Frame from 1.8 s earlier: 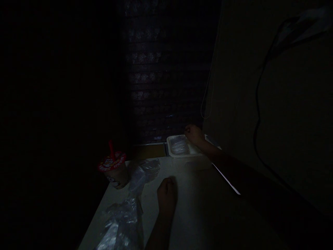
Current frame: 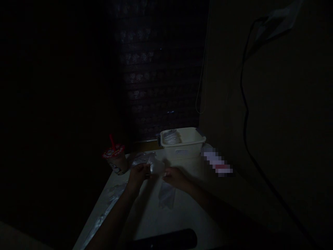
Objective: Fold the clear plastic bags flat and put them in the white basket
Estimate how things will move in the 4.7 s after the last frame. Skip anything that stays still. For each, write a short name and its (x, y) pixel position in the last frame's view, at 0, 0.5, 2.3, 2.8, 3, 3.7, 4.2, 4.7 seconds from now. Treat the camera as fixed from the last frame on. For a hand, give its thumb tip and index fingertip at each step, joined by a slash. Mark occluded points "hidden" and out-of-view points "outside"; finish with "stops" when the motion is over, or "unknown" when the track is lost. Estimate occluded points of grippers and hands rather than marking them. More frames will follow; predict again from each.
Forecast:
thin clear plastic bag: (157, 167) (164, 174) (181, 193) (188, 195) (194, 197) (182, 194) (183, 193) (179, 188)
small folded plastic bag square: (166, 195) (166, 195) (166, 195) (155, 183) (149, 183) stops
left hand: (151, 163)/(151, 167) (159, 165)/(155, 177) (165, 174)/(167, 173) (169, 178)/(171, 172) (177, 193)/(181, 183) (182, 207)/(178, 190) (184, 211)/(177, 194) (189, 219)/(183, 199)
right hand: (163, 179)/(162, 178) (172, 168)/(171, 168) (194, 169)/(193, 171) (210, 183)/(206, 180) (216, 189)/(211, 186) (202, 217)/(193, 208) (206, 190)/(199, 182) (190, 174)/(184, 170)

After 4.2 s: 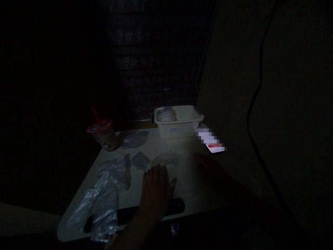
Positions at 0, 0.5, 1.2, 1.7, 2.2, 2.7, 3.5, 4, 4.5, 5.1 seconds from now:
thin clear plastic bag: (174, 169) (171, 164) (171, 163) (165, 166) (169, 170) (174, 167) (172, 171) (169, 172) (170, 168) (171, 171)
left hand: (174, 184)/(169, 170) (179, 190)/(173, 174) (168, 183)/(166, 170) (174, 198)/(170, 179) (184, 209)/(179, 186) (164, 169)/(159, 158) unknown
right hand: (196, 166)/(190, 159) (182, 152)/(177, 148) (184, 171)/(176, 170) (168, 153)/(162, 150) (159, 154)/(154, 153) (195, 154)/(191, 151) (188, 154)/(187, 150) (176, 155)/(177, 156) (181, 154)/(179, 152) (184, 168)/(181, 156)

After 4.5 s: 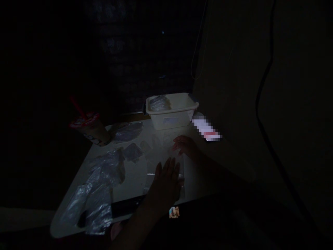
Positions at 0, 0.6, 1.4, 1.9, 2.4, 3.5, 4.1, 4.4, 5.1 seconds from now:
left hand: (182, 183)/(182, 166) (173, 162)/(173, 152) (176, 160)/(176, 154) (176, 162)/(176, 151) (164, 156)/(161, 145) (157, 175)/(154, 163) (151, 166)/(153, 152) (158, 167)/(156, 154) (159, 167)/(156, 154)
right hand: (176, 145)/(173, 143) (179, 158)/(175, 146) (178, 179)/(176, 154) (179, 192)/(175, 164) (185, 197)/(176, 175) (147, 141)/(142, 139) (166, 152)/(165, 154) (168, 151)/(164, 152) (163, 164)/(162, 151)

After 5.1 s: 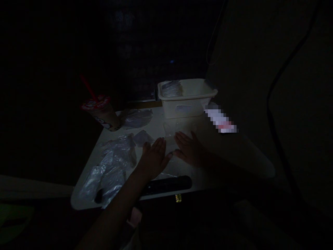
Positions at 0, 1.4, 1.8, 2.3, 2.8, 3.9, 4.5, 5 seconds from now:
thin clear plastic bag: (174, 151) (181, 159) (183, 165) (184, 164) (184, 149) (183, 147) stops
left hand: (170, 155)/(167, 142) (160, 180)/(167, 159) (165, 166)/(171, 161) (168, 162)/(174, 158) (169, 151)/(171, 153) (177, 159)/(173, 145) (178, 152)/(172, 139) (178, 152)/(171, 138)
right hand: (174, 152)/(172, 139) (206, 185)/(194, 182) (206, 171)/(196, 162) (205, 159)/(195, 157) (195, 147)/(198, 154) (201, 143)/(199, 139) (182, 148)/(182, 136) (184, 149)/(186, 136)

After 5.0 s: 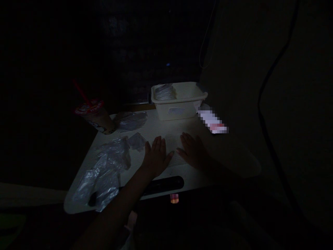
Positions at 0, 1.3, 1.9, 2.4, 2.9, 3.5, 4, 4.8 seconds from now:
thin clear plastic bag: (174, 149) (171, 134) (170, 145) (172, 142) (176, 148) (171, 148) (176, 146) (173, 146)
left hand: (172, 154)/(164, 140) (160, 130)/(161, 131) (164, 140)/(165, 139) (163, 143)/(165, 140) unknown

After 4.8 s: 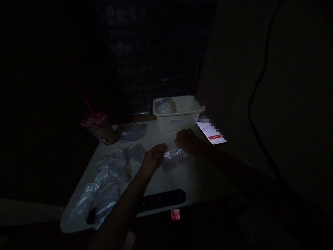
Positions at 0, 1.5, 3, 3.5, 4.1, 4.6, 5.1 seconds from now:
thin clear plastic bag: (175, 158) (173, 155) (171, 156) (167, 150) (170, 155) (173, 156) (173, 155)
left hand: (163, 148)/(165, 144) (165, 154)/(168, 145) (163, 153)/(163, 144) (157, 151)/(155, 141) (170, 164)/(172, 151) (172, 162)/(171, 151) (173, 162)/(172, 149)
right hand: (179, 145)/(179, 146) (185, 147)/(178, 141) (171, 151)/(171, 151) (175, 151)/(170, 149) unknown

